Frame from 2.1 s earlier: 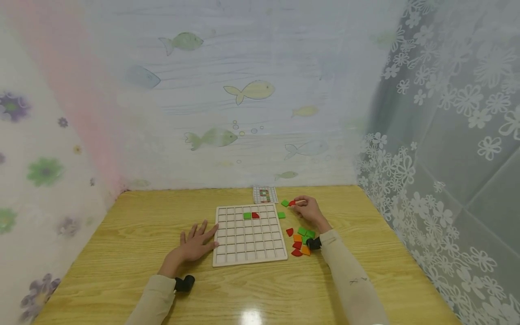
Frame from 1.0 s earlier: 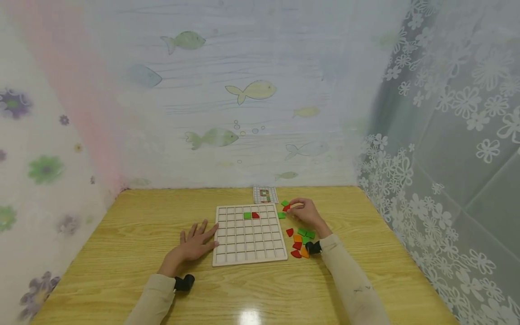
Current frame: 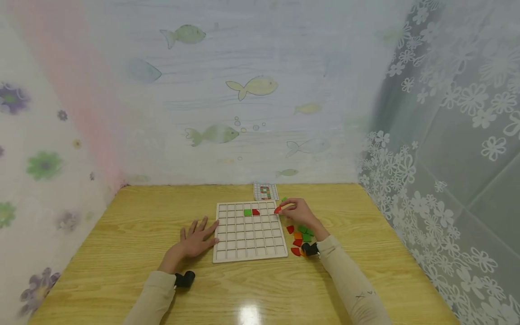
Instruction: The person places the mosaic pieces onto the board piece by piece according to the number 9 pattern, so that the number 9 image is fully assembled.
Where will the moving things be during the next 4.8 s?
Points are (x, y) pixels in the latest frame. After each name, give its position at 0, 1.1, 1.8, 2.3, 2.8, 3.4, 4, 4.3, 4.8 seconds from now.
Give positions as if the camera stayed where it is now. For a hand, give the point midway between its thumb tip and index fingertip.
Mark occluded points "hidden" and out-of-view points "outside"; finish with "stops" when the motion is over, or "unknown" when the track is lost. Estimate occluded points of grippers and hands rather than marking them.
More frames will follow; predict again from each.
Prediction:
red quarter-circle mosaic piece: (278, 209) (264, 217) (255, 213) (252, 213) (246, 211) (244, 210) stops
right hand: (277, 209) (263, 216) (255, 212) (250, 212) (246, 209) (243, 208) stops

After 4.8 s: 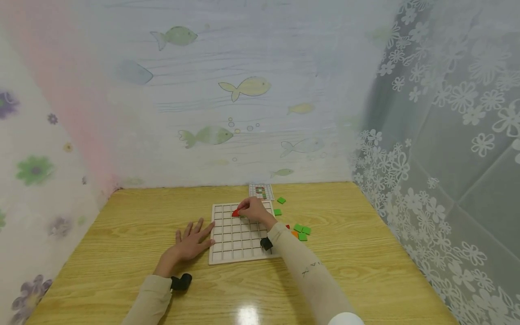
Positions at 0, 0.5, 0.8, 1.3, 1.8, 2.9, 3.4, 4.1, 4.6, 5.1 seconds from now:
right hand: (236, 211) (235, 211) (235, 210) (235, 209) (236, 208) (263, 200) (276, 208) stops

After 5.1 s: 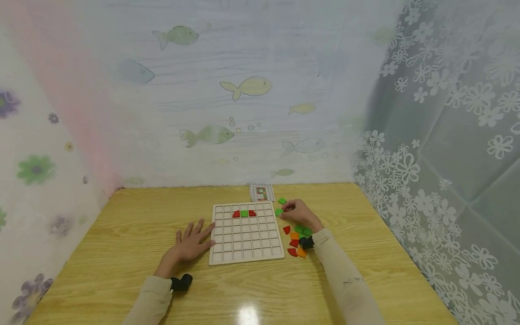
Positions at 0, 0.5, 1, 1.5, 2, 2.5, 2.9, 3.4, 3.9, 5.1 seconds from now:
green square mosaic piece: (279, 212) (280, 208) (280, 208) (279, 208) (276, 207) (271, 213) (266, 216) (261, 219) (256, 219) (253, 221)
right hand: (279, 213) (280, 210) (280, 209) (279, 208) (275, 207) (270, 214) (266, 216) (260, 217) (255, 218) (254, 219)

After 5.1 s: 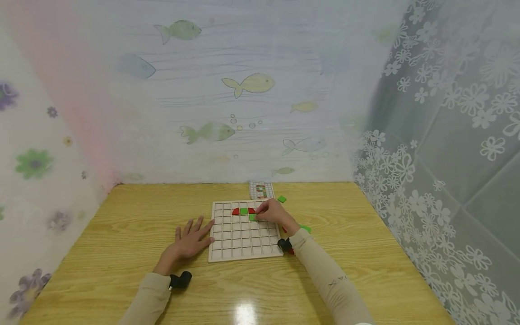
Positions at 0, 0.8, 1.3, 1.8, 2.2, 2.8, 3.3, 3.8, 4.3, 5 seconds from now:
right hand: (253, 217) (253, 217) (255, 216) (259, 211) (266, 215) (282, 227) (291, 230) stops

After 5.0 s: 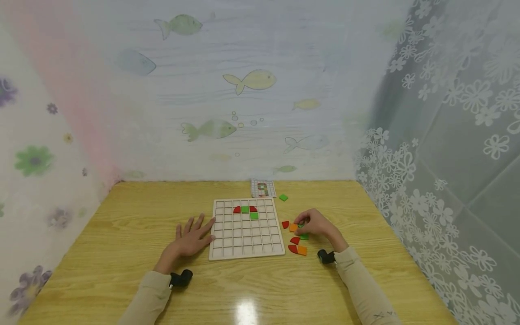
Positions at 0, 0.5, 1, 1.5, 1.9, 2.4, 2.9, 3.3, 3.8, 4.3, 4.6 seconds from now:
orange square mosaic piece: (293, 227) (293, 227) (292, 226) (290, 223) (285, 219) (278, 219) (273, 219) (268, 221) (264, 223) (261, 224) (257, 224)
right hand: (293, 230) (293, 227) (291, 225) (288, 222) (281, 218) (275, 218) (271, 216) (267, 221) (263, 223) (259, 223) (257, 222)

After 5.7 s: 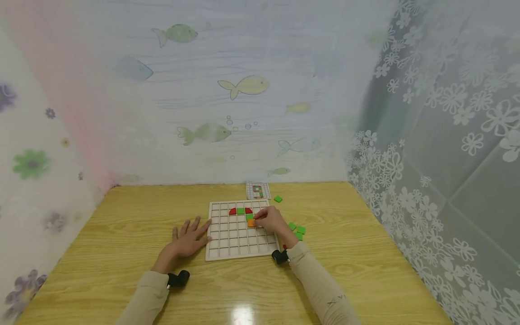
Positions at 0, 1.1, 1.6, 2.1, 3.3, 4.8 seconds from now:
right hand: (251, 222) (251, 223) (250, 223) (251, 220) (278, 201) (274, 202)

